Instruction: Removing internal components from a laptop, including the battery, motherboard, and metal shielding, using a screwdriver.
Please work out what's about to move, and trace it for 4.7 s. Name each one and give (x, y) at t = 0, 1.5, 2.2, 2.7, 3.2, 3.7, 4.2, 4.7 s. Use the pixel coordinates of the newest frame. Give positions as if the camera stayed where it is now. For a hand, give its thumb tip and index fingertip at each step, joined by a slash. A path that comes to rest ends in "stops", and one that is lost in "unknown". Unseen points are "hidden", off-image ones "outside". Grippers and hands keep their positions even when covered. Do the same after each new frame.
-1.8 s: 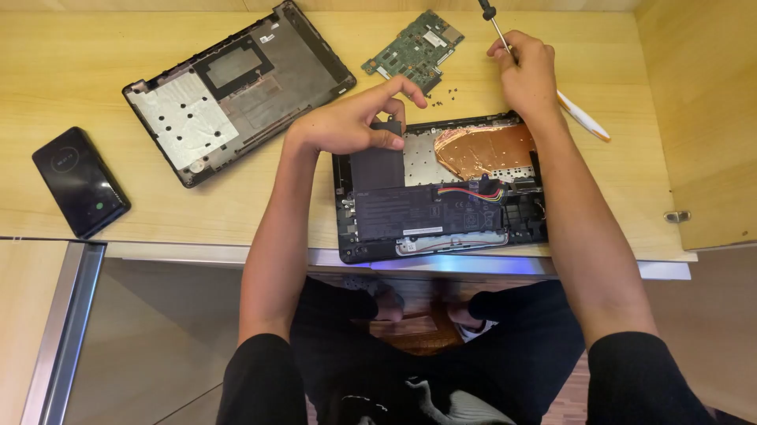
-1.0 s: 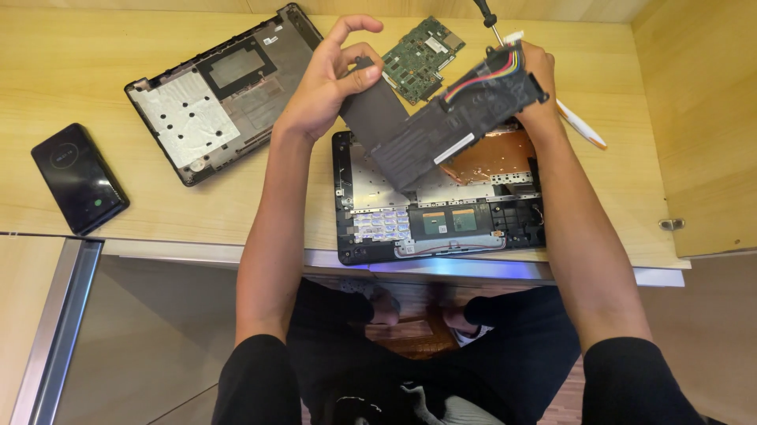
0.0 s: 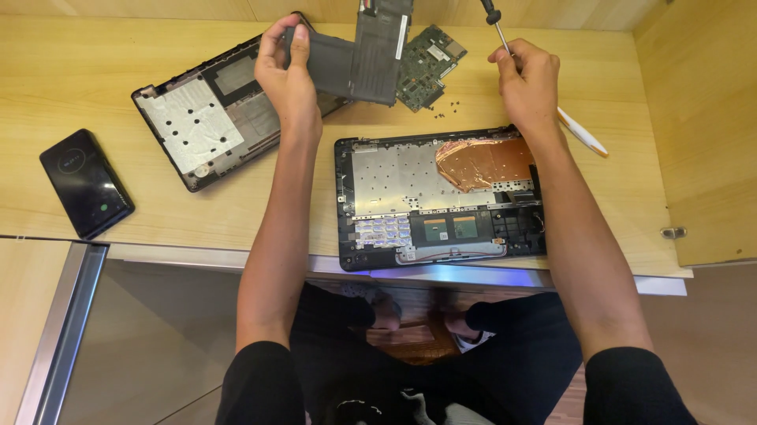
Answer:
black L-shaped laptop battery: (367, 57) (337, 73) (368, 78) (360, 78) stops
black-handled screwdriver: (498, 27) (483, 42) (483, 41) (480, 48) (504, 39) (502, 46) (498, 45) (494, 49)
green motherboard: (427, 66) (427, 66) (444, 66) stops
left hand: (301, 28)/(299, 20) (294, 68)/(289, 54) (336, 88)/(330, 82) (336, 85)/(322, 87) (429, 115)/(431, 119) (452, 188)/(453, 184) (431, 180)/(442, 196) (437, 196)/(440, 205)
right hand: (502, 51)/(491, 65) (494, 63)/(483, 72) (494, 63)/(486, 73) (492, 66)/(491, 74) (519, 57)/(513, 66) (518, 64)/(513, 71) (515, 61)/(512, 67) (510, 67)/(507, 70)

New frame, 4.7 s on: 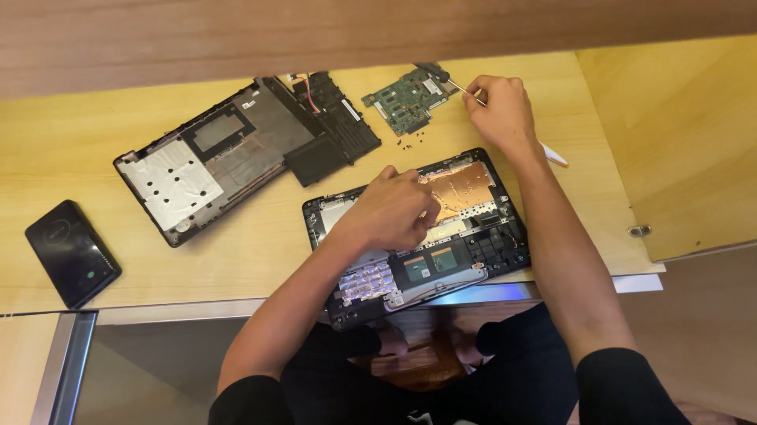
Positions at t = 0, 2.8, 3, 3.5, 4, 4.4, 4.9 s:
black-handled screwdriver: (452, 81) (449, 74) (449, 68) (470, 92) (454, 80) (410, 106) (347, 103)
open laptop chassis with copper foil: (416, 236) (419, 223) (419, 225) (428, 219) (432, 212) stops
left hand: (415, 223)/(419, 231) outside (332, 292)/(320, 276) (384, 293)/(359, 245) (389, 284)/(345, 208) (393, 161)/(386, 146) (350, 156)/(358, 151)
right hand: (468, 96)/(467, 99) (462, 84)/(460, 89) (460, 82)/(461, 90) (458, 75)/(453, 84) (448, 88)/(433, 87) (394, 119)/(386, 127) (341, 133)/(340, 123)

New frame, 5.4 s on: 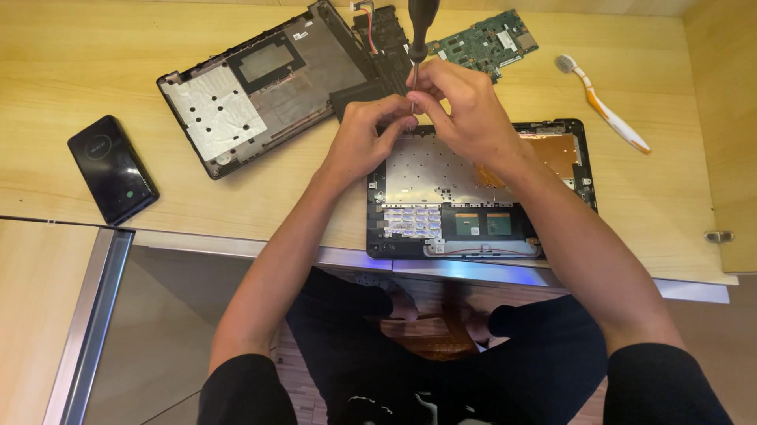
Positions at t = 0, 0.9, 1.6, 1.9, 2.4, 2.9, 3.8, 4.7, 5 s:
black-handled screwdriver: (418, 65) (411, 67) (421, 63) (420, 63) (432, 60) (460, 55) outside outside outside
left hand: (414, 120)/(414, 119) (425, 114)/(391, 122) (419, 119)/(401, 95) (421, 117)/(398, 108) (416, 124)/(410, 93) (390, 112)/(414, 101) (438, 102)/(467, 99) (507, 133)/(509, 124) (490, 161)/(495, 151)
right hand: (412, 92)/(414, 88) (399, 103)/(407, 98) (410, 104)/(406, 106) (402, 105)/(409, 105) (415, 103)/(402, 88) (425, 79)/(420, 88) outside outside outside/(624, 3)

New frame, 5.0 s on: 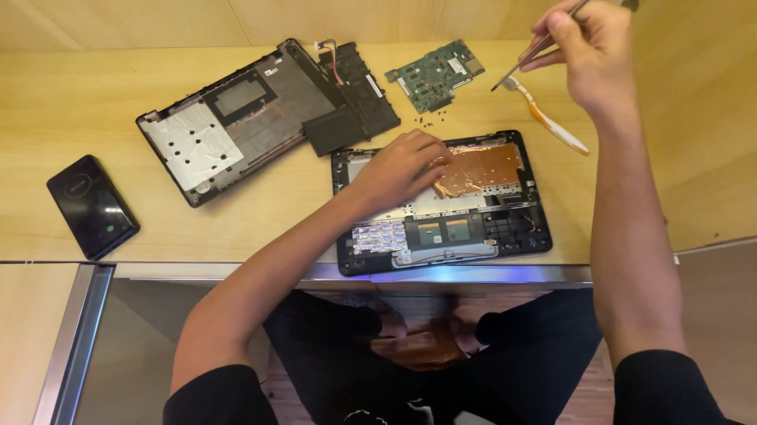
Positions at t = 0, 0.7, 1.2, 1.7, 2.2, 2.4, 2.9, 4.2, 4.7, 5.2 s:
black-handled screwdriver: (572, 11) (530, 71) (532, 74) (535, 84) (533, 84) (534, 76) (529, 69) (573, 45) (569, 45) (584, 40)
left hand: (447, 171)/(452, 163) (506, 140)/(508, 136) (503, 136)/(508, 135) (502, 138)/(503, 142) (510, 141)/(492, 140) (507, 134)/(514, 128) (509, 134)/(516, 128) (499, 132)/(510, 122) (493, 125)/(505, 108) (425, 85)/(443, 64)
right hand: (554, 13)/(539, 33) (503, 86)/(499, 99) (507, 90)/(508, 109) (505, 105)/(506, 120) (509, 111)/(507, 132) (502, 110)/(495, 98) (506, 108)/(513, 104) (544, 62)/(531, 68) (539, 61)/(529, 68) (568, 53)/(554, 58)

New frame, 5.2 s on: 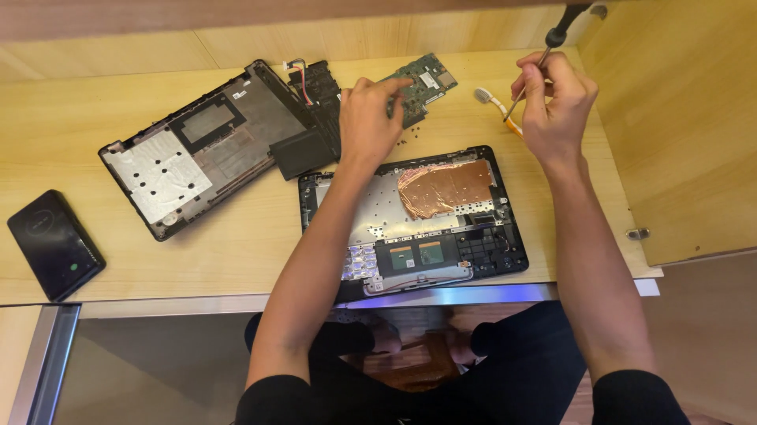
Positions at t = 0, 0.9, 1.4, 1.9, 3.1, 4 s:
black-handled screwdriver: (548, 51) (494, 71) (466, 89) (463, 98) (531, 96) (540, 92)
left hand: (395, 101)/(411, 79) (376, 139)/(387, 120) (414, 179)/(406, 179) (413, 176)/(407, 177) (411, 179)/(410, 167) (411, 178)/(413, 165)
right hand: (533, 64)/(520, 69) (499, 82)/(493, 83) (479, 99)/(485, 110) (477, 109)/(482, 114) (551, 109)/(543, 106) (558, 97)/(549, 100)

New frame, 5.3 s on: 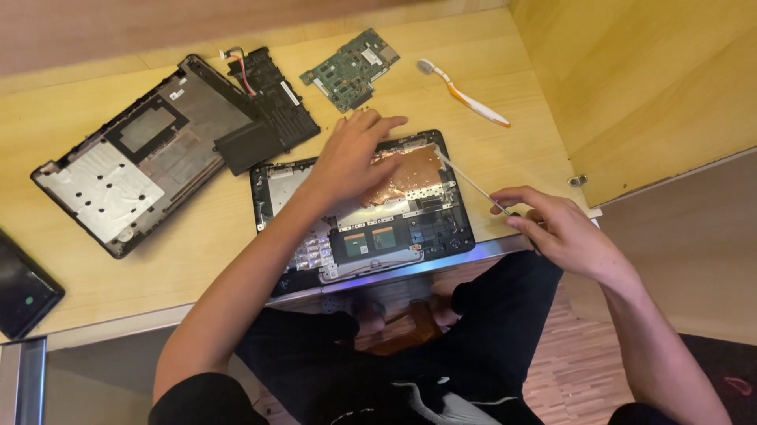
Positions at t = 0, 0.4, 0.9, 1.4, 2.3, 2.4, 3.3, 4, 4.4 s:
black-handled screwdriver: (503, 209) (502, 183) (514, 170) (516, 149) (512, 163) (513, 165) (514, 173) (513, 182) (498, 203)
left hand: (397, 157)/(407, 125) (426, 161)/(428, 134) (430, 156)/(429, 127) (433, 154)/(430, 125) (435, 159)/(439, 138) (432, 164)/(435, 140) stops
right hand: (511, 218)/(494, 197) (515, 194)/(497, 180) (530, 181)/(507, 167) (523, 157)/(511, 150) (526, 167)/(514, 162) (522, 173)/(515, 168) (526, 173)/(520, 173) (537, 189)/(533, 206) (508, 217)/(505, 221)

